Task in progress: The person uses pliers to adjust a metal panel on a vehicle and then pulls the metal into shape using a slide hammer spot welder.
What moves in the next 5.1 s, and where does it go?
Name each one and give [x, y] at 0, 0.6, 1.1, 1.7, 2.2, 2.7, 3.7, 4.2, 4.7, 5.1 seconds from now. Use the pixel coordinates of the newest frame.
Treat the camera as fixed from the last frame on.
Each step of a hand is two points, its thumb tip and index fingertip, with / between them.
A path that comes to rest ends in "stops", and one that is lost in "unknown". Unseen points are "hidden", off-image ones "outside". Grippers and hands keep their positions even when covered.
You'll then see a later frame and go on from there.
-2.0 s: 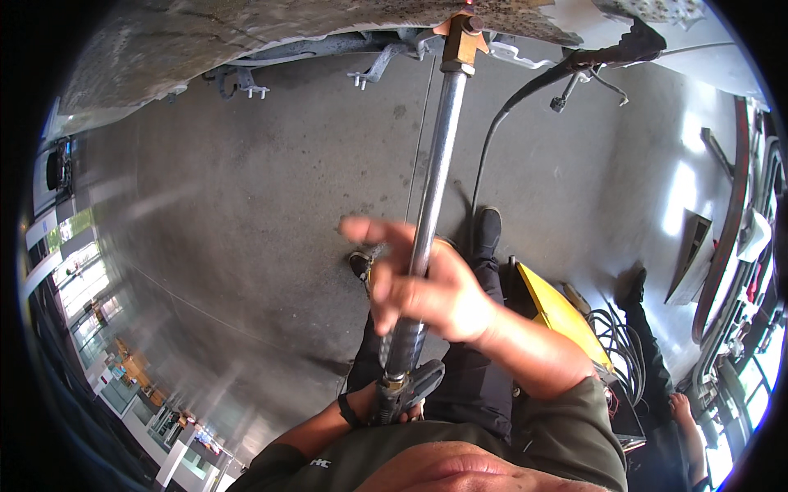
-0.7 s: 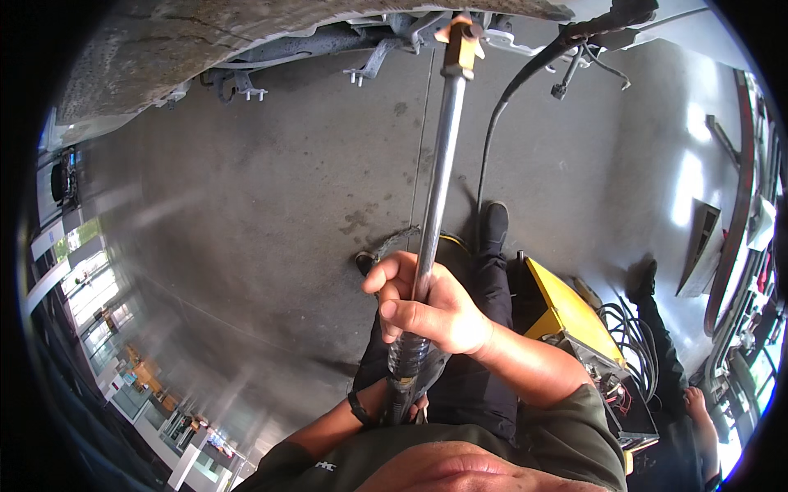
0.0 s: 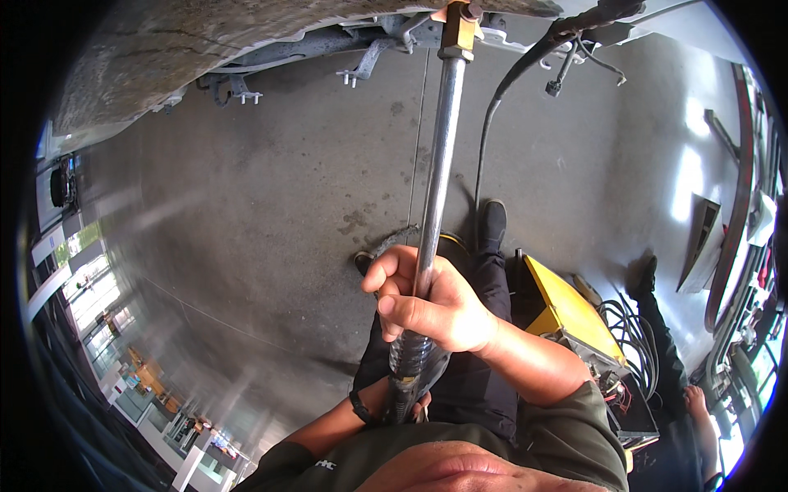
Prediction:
slide hammer spot welder: [433, 215] [430, 218] [442, 253] [436, 217] [438, 222] [440, 227] [444, 221] [449, 249] [434, 218] [435, 222]
left hand: [423, 383]/[422, 395] [420, 377]/[431, 389] [423, 404]/[425, 415] [427, 377]/[435, 391] [425, 374]/[437, 392] [426, 382]/[431, 395] [432, 381]/[437, 394] [427, 390]/[426, 403] [425, 377]/[429, 391] [423, 374]/[431, 392]
right hand: [384, 308]/[371, 286] [391, 286]/[361, 239] [396, 345]/[368, 317] [395, 311]/[369, 284] [423, 161]/[380, 128] [401, 316]/[369, 285] [406, 309]/[372, 255] [402, 332]/[386, 311] [391, 307]/[375, 289] [412, 173]/[376, 139]

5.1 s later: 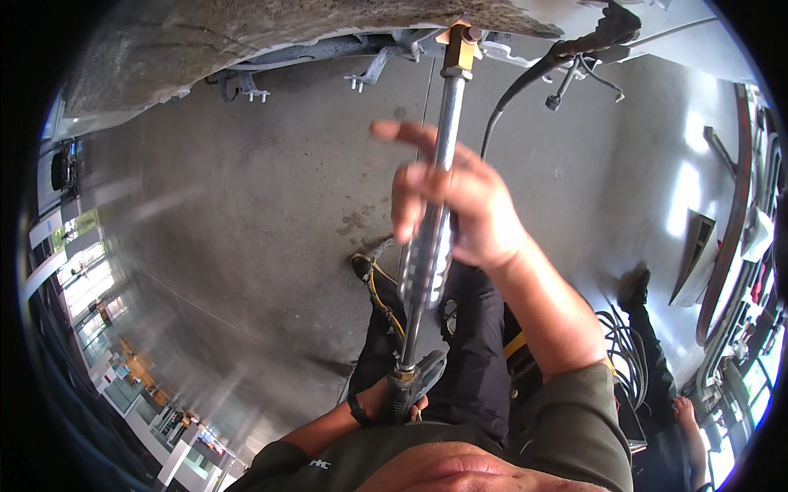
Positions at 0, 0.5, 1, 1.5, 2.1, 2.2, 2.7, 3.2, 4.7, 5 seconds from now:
right hand: [413, 179]/[380, 145] [392, 304]/[362, 284] [394, 310]/[363, 285] [421, 150]/[379, 130] [389, 306]/[366, 285] [389, 304]/[365, 283] [417, 189]/[383, 152] [405, 307]/[388, 290] [393, 299]/[374, 281] [396, 277]/[368, 243]

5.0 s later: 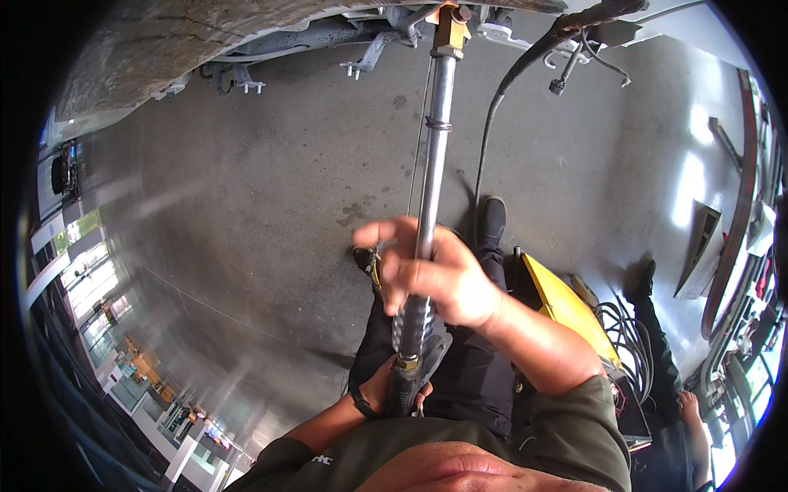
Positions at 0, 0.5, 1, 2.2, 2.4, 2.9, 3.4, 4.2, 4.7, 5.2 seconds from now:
slide hammer spot welder: [428, 214] [440, 241] [430, 212] [439, 212] [440, 212] [455, 233] [439, 212] [452, 217] [450, 213] [446, 212]
left hand: [414, 362]/[424, 376] [412, 374]/[419, 389] [415, 368]/[420, 386] [424, 373]/[429, 384] [425, 369]/[431, 379] [421, 373]/[428, 385] [424, 366]/[433, 380] stops
right hand: [394, 269]/[364, 233] [391, 317]/[371, 294] [388, 297]/[361, 271] [404, 296]/[375, 263] [407, 295]/[374, 251] [410, 312]/[385, 281] [411, 294]/[380, 262] [418, 299]/[391, 274] [418, 290]/[393, 267] [422, 277]/[392, 242]

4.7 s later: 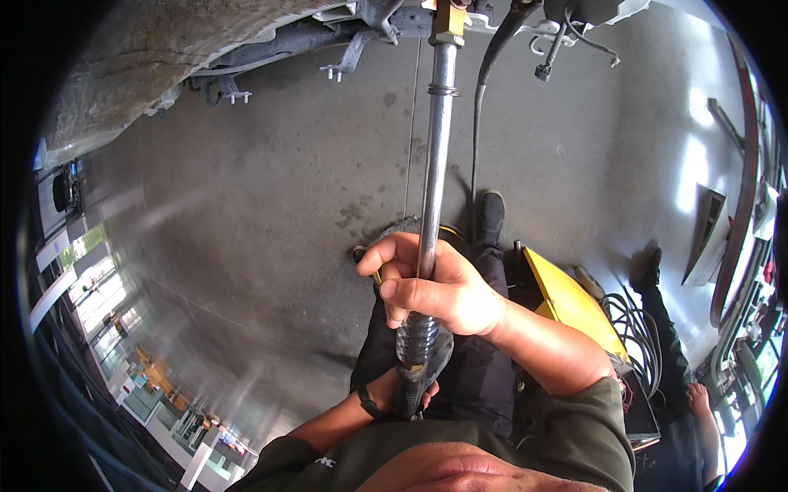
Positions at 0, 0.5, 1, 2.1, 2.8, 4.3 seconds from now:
slide hammer spot welder: [432, 212] [428, 211] [432, 216] [445, 210] [453, 213] [456, 209]
left hand: [426, 370]/[431, 386] [424, 368]/[435, 378] [433, 366]/[445, 382] [430, 366]/[444, 380] [426, 370]/[431, 381] [423, 354]/[444, 369]
right hand: [391, 294]/[366, 271] [392, 281]/[364, 246] [413, 138]/[374, 113] [415, 283]/[378, 220] [409, 287]/[375, 251] [450, 156]/[395, 117]

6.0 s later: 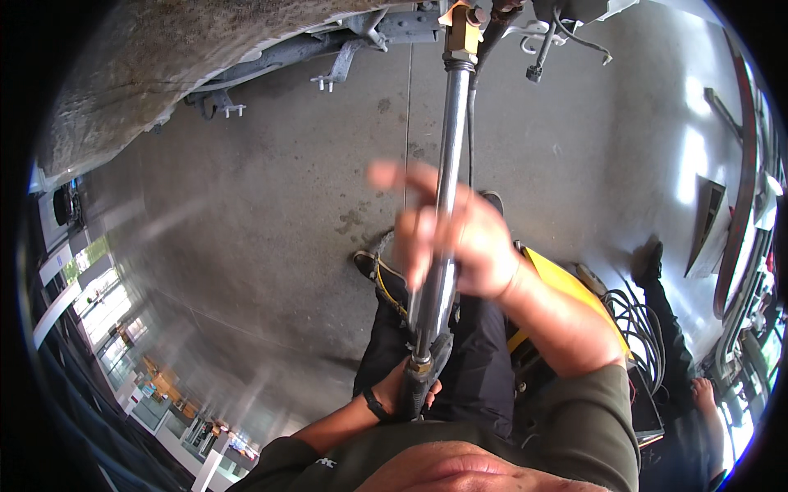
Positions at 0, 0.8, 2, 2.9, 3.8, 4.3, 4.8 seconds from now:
slide hammer spot welder: [445, 215] [444, 217] [438, 219] [341, 312] [202, 153] [368, 238] [324, 260]
metal pliers: hidden hidden hidden hidden [537, 487] outside hidden
left hand: [426, 359]/[435, 375] [428, 363]/[435, 380] [416, 356]/[430, 375] [342, 344]/[351, 360] [348, 304]/[364, 293] [356, 349]/[373, 336] [350, 372]/[367, 355]
right hand: [417, 265]/[374, 214] [407, 290]/[366, 235] [408, 232]/[369, 184] [310, 467]/[292, 425] outside outside unknown

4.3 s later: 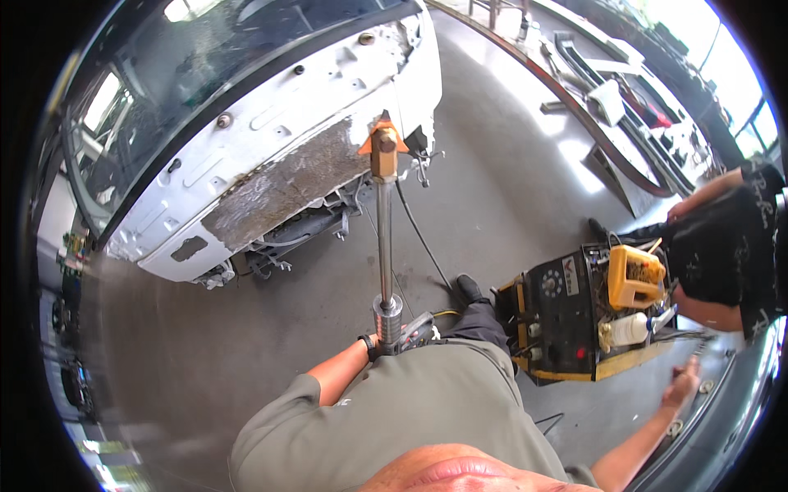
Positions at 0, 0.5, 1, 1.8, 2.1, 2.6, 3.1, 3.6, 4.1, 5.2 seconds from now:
slide hammer spot welder: [385, 252] [371, 254] [343, 287] [360, 278] [358, 278] [361, 284] [358, 284] [359, 281] [359, 280] [369, 276]
metal pliers: [699, 349] [511, 85] [322, 99] [304, 130] [309, 135] [310, 136] [303, 135] [299, 137] [297, 135] [292, 164]
right hand: [692, 354]/[691, 355] [550, 121]/[491, 85] [376, 135]/[296, 129] [369, 114]/[260, 89] [372, 110]/[258, 83] [368, 104]/[254, 83] [362, 100]/[248, 84] [358, 104]/[244, 90] [353, 92]/[250, 84] [309, 118]/[237, 137]

